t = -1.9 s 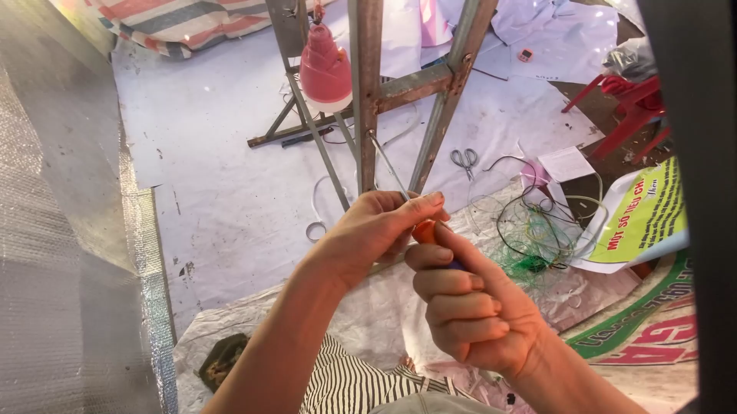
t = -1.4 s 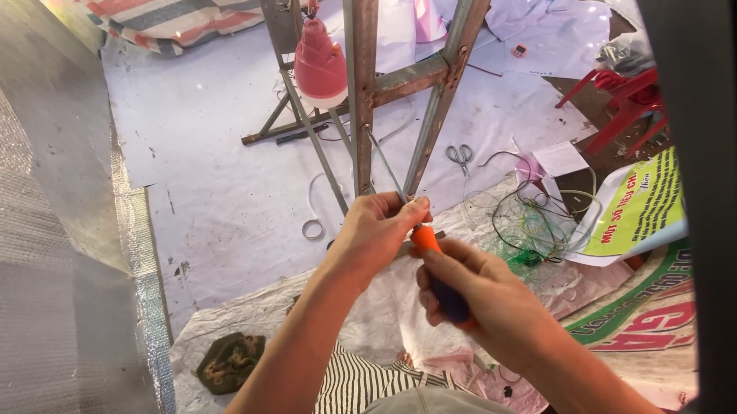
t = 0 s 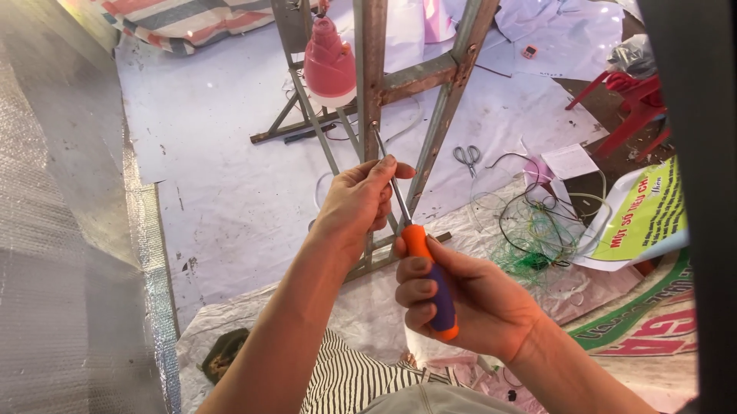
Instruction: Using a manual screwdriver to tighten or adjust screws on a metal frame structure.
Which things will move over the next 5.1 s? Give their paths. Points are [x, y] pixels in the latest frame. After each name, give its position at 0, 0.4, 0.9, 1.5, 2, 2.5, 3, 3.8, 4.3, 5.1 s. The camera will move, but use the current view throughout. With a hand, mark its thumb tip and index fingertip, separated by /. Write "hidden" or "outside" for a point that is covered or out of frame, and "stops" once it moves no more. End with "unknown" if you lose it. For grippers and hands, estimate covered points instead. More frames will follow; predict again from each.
orange and blue screwdriver: [413, 236] [419, 237] [421, 235] [428, 236] [426, 236] [434, 235] [434, 234] [443, 227] [439, 226] [435, 221]
left hand: [391, 159]/[408, 174] [396, 159]/[406, 177] [387, 153]/[402, 170] [393, 151]/[406, 167] [392, 145]/[404, 156] [380, 143]/[396, 155] [362, 132]/[377, 131] [363, 132]/[372, 133] [366, 128]/[378, 130] [361, 128]/[371, 131]
right hand: [433, 238]/[404, 242] [422, 241]/[412, 260] [423, 245]/[409, 256] [445, 234]/[407, 245] [453, 247]/[430, 250] [447, 265]/[439, 256] [466, 244]/[436, 258] [459, 246]/[448, 255] [463, 227]/[449, 244] [453, 234]/[443, 240]

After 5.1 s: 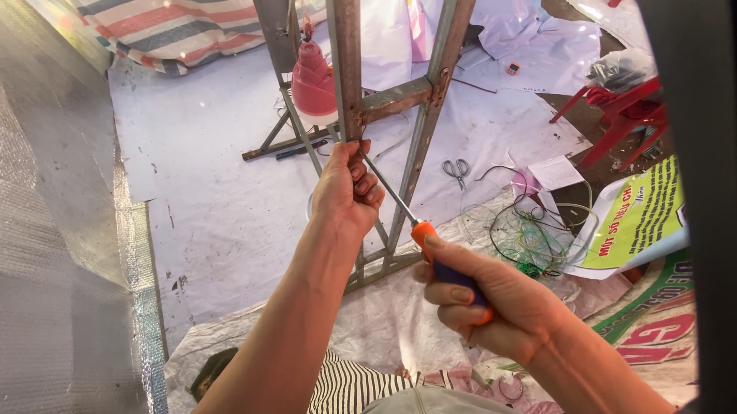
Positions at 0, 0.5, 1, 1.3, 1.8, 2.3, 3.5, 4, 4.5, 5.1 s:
orange and blue screwdriver: [423, 232] [419, 238] [410, 252] [406, 250] [406, 255] [425, 254] [423, 251] [434, 253] [439, 250] [437, 244]
left hand: [351, 141]/[361, 145] [353, 141]/[367, 139] [353, 146]/[363, 150] [355, 146]/[371, 148] [365, 146]/[378, 147] [366, 147]/[380, 144] [355, 150]/[371, 145] stops
right hand: [440, 245]/[431, 250] [438, 229]/[415, 250] [427, 242]/[414, 265] [418, 246]/[410, 269] [422, 248]/[403, 276] [431, 251]/[423, 284] [452, 268]/[428, 268] [459, 262]/[443, 272] [447, 292]/[461, 271] [465, 269]/[459, 264]

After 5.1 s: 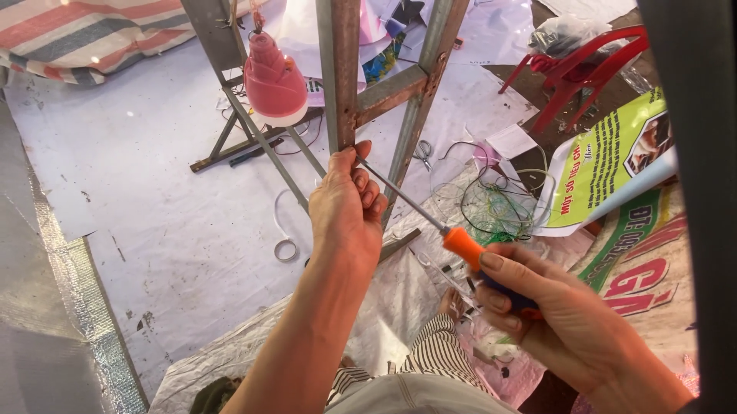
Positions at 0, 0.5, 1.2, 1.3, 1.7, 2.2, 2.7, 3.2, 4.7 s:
right hand: [494, 261]/[483, 256] [508, 249]/[479, 240] [476, 289]/[477, 247] [479, 286]/[477, 252] [504, 261]/[469, 267] [468, 293]/[472, 260] [503, 258]/[466, 259] [501, 274]/[488, 241] [487, 267]/[458, 261]

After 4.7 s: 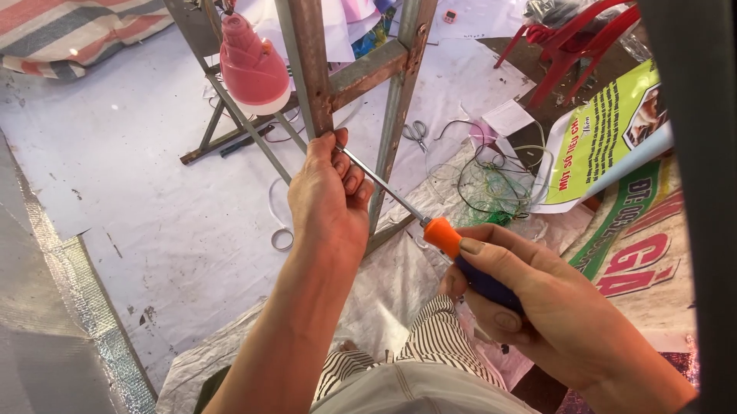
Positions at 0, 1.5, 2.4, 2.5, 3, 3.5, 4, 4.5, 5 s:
orange and blue screwdriver: [439, 232] [448, 213] [435, 211] [437, 208] [449, 205] [451, 200] [466, 190] [458, 206] [459, 203]
left hand: [329, 136]/[341, 134] [324, 133]/[344, 131] [319, 138]/[335, 132] [312, 141]/[333, 132] [321, 143]/[337, 138] [320, 142]/[334, 144] [332, 136]/[350, 131] stops
right hand: [478, 248]/[449, 243] [489, 212]/[471, 236] [464, 207]/[448, 221] [468, 203]/[447, 217] [468, 196]/[453, 221] [468, 194]/[447, 221] [504, 180]/[480, 197] [481, 226]/[469, 224] [496, 197]/[473, 218]

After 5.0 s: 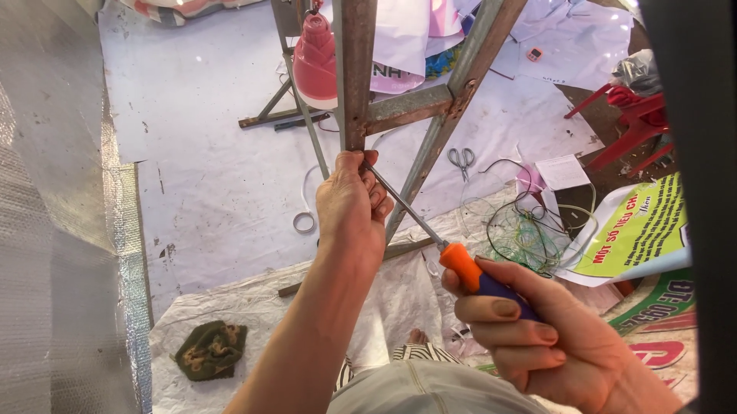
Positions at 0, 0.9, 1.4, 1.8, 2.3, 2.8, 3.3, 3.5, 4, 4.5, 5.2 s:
left hand: [357, 154]/[370, 156] [352, 153]/[371, 157] [353, 156]/[364, 158] [352, 151]/[369, 153] [351, 156]/[366, 157] [357, 153]/[373, 156] [355, 156]/[368, 158] [352, 154]/[368, 155] [349, 156]/[368, 149] stops
right hand: [492, 262]/[461, 274] [492, 260]/[475, 266] [484, 269]/[468, 292] [495, 256]/[487, 264] [470, 274]/[450, 271] [485, 254]/[460, 266] [463, 266]/[455, 264] [473, 255]/[440, 263] [485, 251]/[453, 258] [482, 257]/[465, 272] [465, 250]/[444, 270]

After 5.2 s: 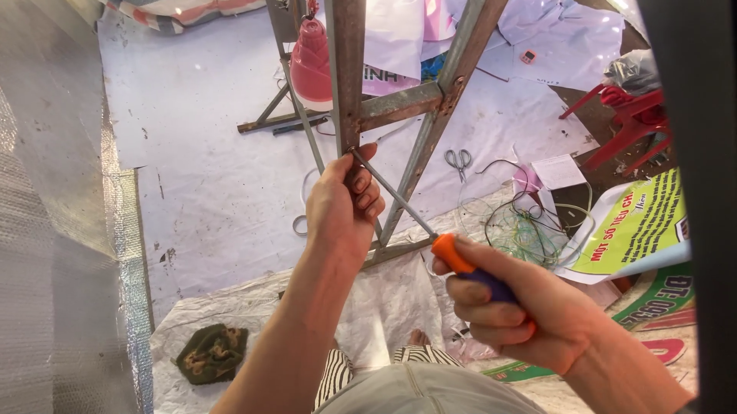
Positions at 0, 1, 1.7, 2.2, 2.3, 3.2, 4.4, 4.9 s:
left hand: [345, 156]/[370, 145] [347, 150]/[365, 147] [345, 154]/[356, 155] [345, 152]/[355, 155] [347, 155]/[355, 157] [346, 155]/[348, 157] [346, 149]/[369, 137] [350, 149]/[367, 152]
right hand: [466, 244]/[445, 265] [469, 253]/[425, 259] [442, 292]/[459, 257] [467, 242]/[444, 260] [450, 262]/[441, 270] [478, 247]/[448, 257] [477, 231]/[454, 250] [460, 289]/[471, 267]

